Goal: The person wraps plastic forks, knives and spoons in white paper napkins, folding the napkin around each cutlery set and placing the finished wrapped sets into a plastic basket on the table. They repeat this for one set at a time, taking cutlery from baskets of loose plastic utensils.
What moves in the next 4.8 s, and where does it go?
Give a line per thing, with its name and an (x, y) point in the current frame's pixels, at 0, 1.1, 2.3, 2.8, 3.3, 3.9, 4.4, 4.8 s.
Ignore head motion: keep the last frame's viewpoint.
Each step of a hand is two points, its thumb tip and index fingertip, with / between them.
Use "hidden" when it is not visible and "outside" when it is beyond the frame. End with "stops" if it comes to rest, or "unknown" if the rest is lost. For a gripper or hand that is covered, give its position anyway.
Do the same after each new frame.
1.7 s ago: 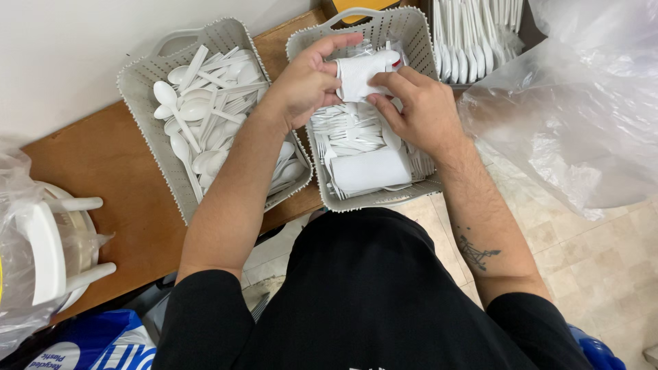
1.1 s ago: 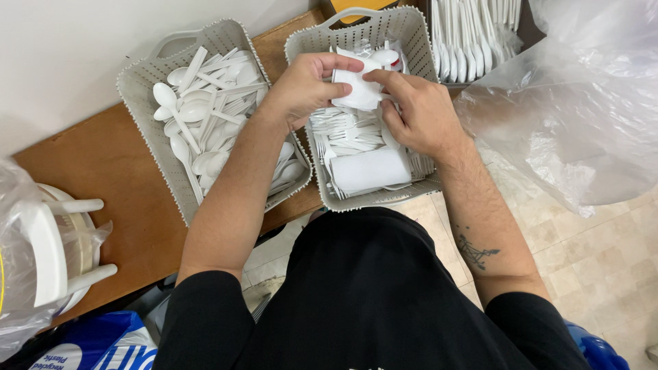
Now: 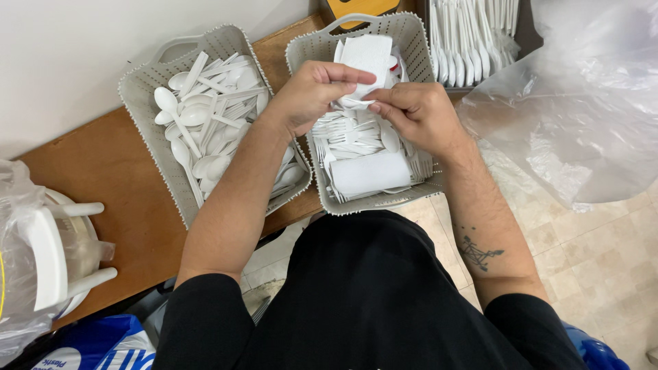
white napkin and plastic cutlery set: (363, 70) (363, 71) (358, 62) (361, 71) (357, 69) (360, 75) (377, 68) (366, 74)
left hand: (358, 89)/(375, 79) (353, 68)/(366, 63) (349, 72)/(361, 49) (365, 89)/(371, 63) (350, 62)/outside (352, 62)/(365, 55) (357, 62)/(374, 31) (360, 62)/(351, 64)
right hand: (371, 108)/(369, 97) (374, 100)/(388, 97) (371, 101)/(357, 74) (376, 99)/(372, 92) (371, 96)/(374, 79) (377, 92)/(364, 105) (392, 83)/(379, 98) (381, 91)/(365, 115)

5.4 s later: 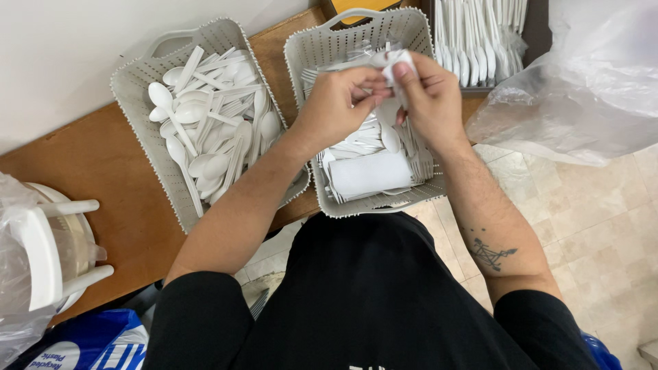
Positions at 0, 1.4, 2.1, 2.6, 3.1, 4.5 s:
white napkin and plastic cutlery set: (397, 74) (382, 98) (460, 65) (463, 64) (455, 65) (407, 81)
clear plastic sleeve: (376, 72) (374, 63) (399, 48) (398, 48) (389, 53) (384, 52)
left hand: (380, 97)/(388, 79) (367, 71)/(349, 75) (353, 72)/(349, 68) (345, 69)/(341, 68) (335, 91)/(342, 86) (380, 90)/(381, 81)
right hand: (400, 66)/(389, 57) (374, 103)/(363, 103) (492, 39)/(470, 28) (497, 37)/(477, 19) (484, 42)/(461, 29) (411, 63)/(391, 62)

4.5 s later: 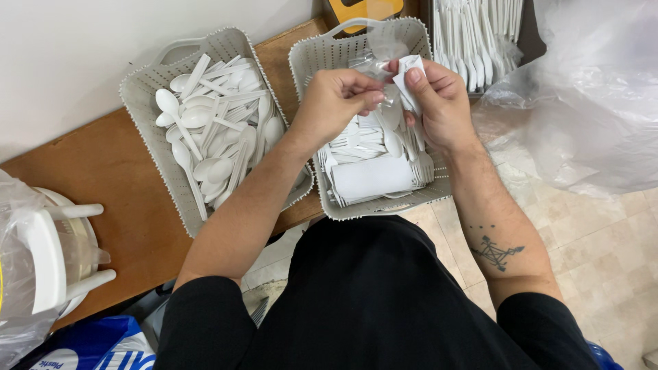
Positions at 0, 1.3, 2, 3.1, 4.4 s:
white napkin and plastic cutlery set: (407, 87) (395, 91) (390, 77) (383, 101) (384, 94)
clear plastic sleeve: (385, 60) (372, 66) (367, 61) (357, 59) (361, 66)
left hand: (381, 96)/(382, 87) (367, 70)/(377, 70) (358, 62)/(367, 57) (356, 62)/(367, 58) (352, 62)/(356, 60)
right hand: (411, 70)/(391, 69) (389, 81)/(399, 76) (393, 81)/(398, 78) (384, 90)/(371, 98) (385, 89)/(377, 91)

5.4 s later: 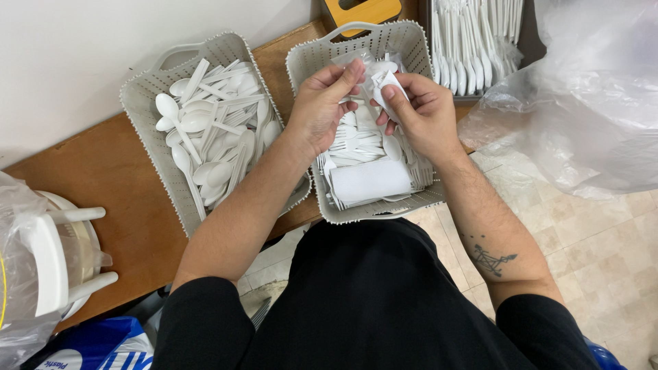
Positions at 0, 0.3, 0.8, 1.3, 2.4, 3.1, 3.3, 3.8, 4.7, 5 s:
left hand: (354, 67)/(360, 73) (354, 62)/(354, 79) (358, 67)/(360, 82) (361, 68)/(365, 74) (359, 68)/(370, 74) (368, 72)/(368, 77) (369, 76)/(368, 81) (367, 73)/(372, 76) (378, 84)/(378, 82) (384, 92)/(381, 89)
right hand: (387, 90)/(380, 85) (385, 93)/(377, 89) (385, 96)/(376, 93) (388, 93)/(379, 86) (393, 85)/(384, 79) (381, 96)/(375, 89) (380, 97)/(373, 87) (383, 94)/(379, 78) (382, 101)/(382, 85) (380, 104)/(381, 77)

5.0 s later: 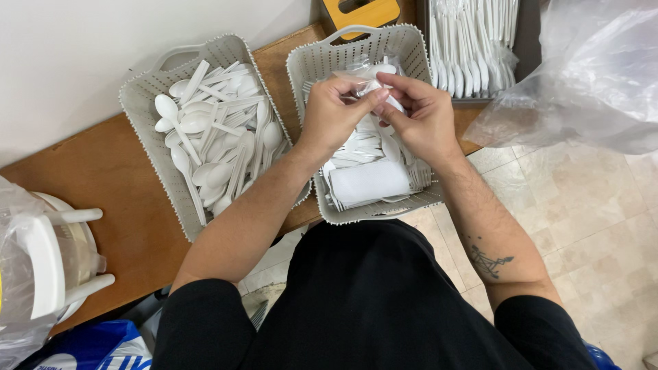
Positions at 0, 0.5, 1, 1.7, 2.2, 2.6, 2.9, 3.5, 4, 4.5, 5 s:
white napkin and plastic cutlery set: (389, 99) (391, 93) (390, 90) (388, 92) (375, 88) (385, 82) (375, 82) (374, 77) (358, 86) (341, 81) (332, 68)
clear plastic sleeve: (357, 76) (367, 73) (359, 72) (326, 68) (327, 56) (363, 52) (345, 44) (342, 46) (331, 60) (304, 52) (293, 44)
left hand: (383, 94)/(379, 91) (373, 81)/(376, 72) (378, 90)/(376, 74) (379, 89)/(380, 83) (368, 86)/(371, 74) (370, 78)/(381, 73) (357, 67)/(371, 55) (367, 84)/(377, 59) (352, 72)/(373, 74) (314, 43)/(338, 52) (325, 55)/(346, 64)
right hand: (378, 106)/(380, 80) (388, 96)/(389, 77) (386, 98)/(388, 77) (382, 98)/(390, 85) (381, 102)/(373, 94) (393, 94)/(382, 92) (391, 98)/(377, 102) (385, 103)/(371, 103) (369, 113)/(365, 118) (364, 120)/(351, 115) (371, 112)/(361, 129)

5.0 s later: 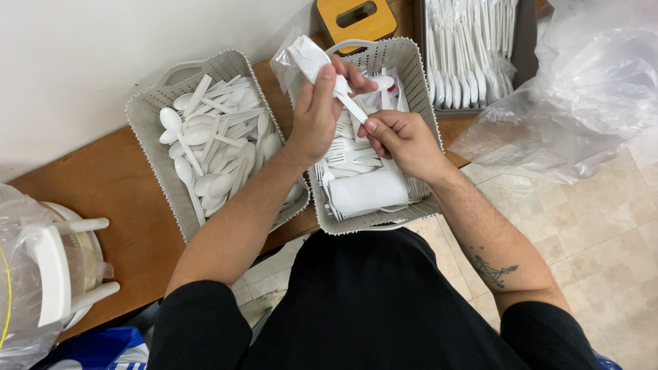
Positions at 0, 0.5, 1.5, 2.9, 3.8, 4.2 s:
white napkin and plastic cutlery set: (331, 80) (325, 86) (357, 41) (458, 54) (418, 79) (419, 69)
clear plastic sleeve: (293, 58) (303, 60) (359, 51) (454, 58) (408, 80) (408, 72)
left hand: (323, 68)/(344, 76) (284, 41)/(317, 53) (367, 93)/(396, 109) outside/(612, 368) (352, 80)/(349, 83) (347, 86)/(334, 89)
right hand: (370, 122)/(361, 139) (362, 128)/(353, 135) (372, 119)/(367, 130) (428, 74)/(412, 83) (376, 76)/(363, 69) (376, 69)/(361, 66)

